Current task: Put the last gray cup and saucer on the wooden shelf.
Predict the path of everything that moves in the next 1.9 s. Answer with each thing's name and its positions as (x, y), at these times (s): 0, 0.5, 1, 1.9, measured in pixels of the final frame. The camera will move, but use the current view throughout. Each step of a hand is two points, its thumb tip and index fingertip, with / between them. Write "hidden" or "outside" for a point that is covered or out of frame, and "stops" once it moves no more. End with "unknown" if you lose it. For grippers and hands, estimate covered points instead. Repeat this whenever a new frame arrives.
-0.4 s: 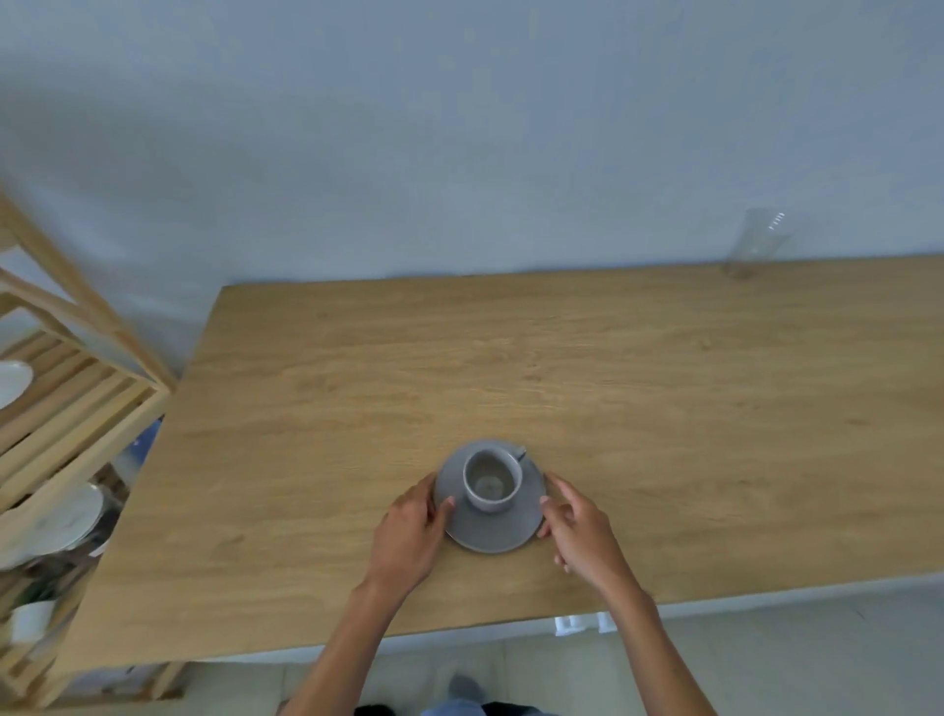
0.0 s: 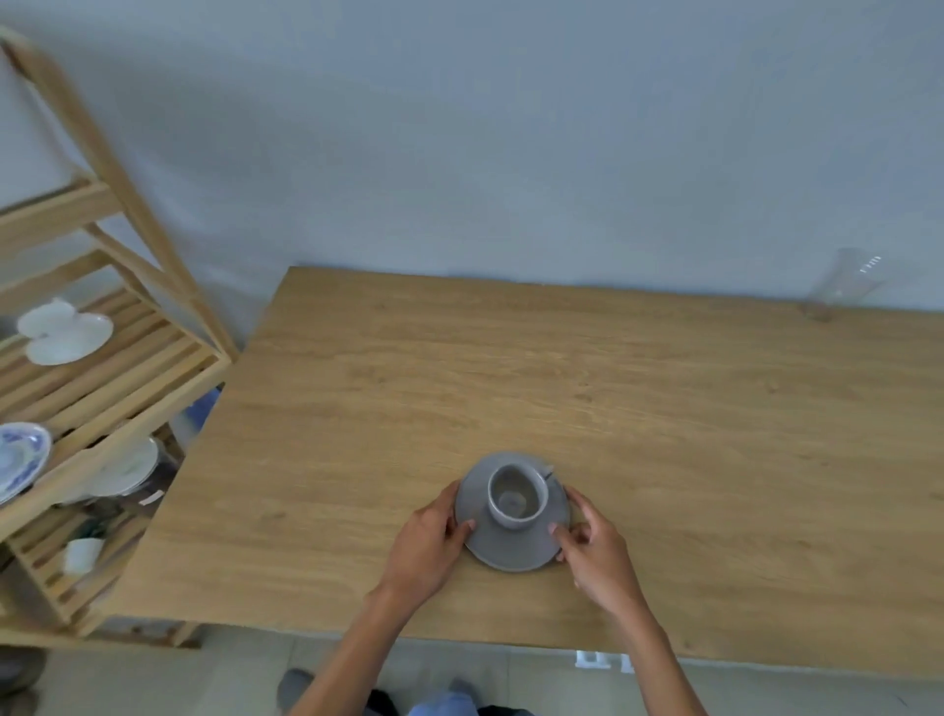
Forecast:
gray cup and saucer: (513, 508) (366, 475) (191, 439) (140, 386)
left hand: (475, 519)/(467, 475) (324, 498)/(317, 460) (141, 466)/(129, 442) (97, 412)/(88, 397)
right hand: (549, 523)/(562, 485) (401, 479)/(417, 443) (236, 432)/(244, 403) (188, 374)/(179, 355)

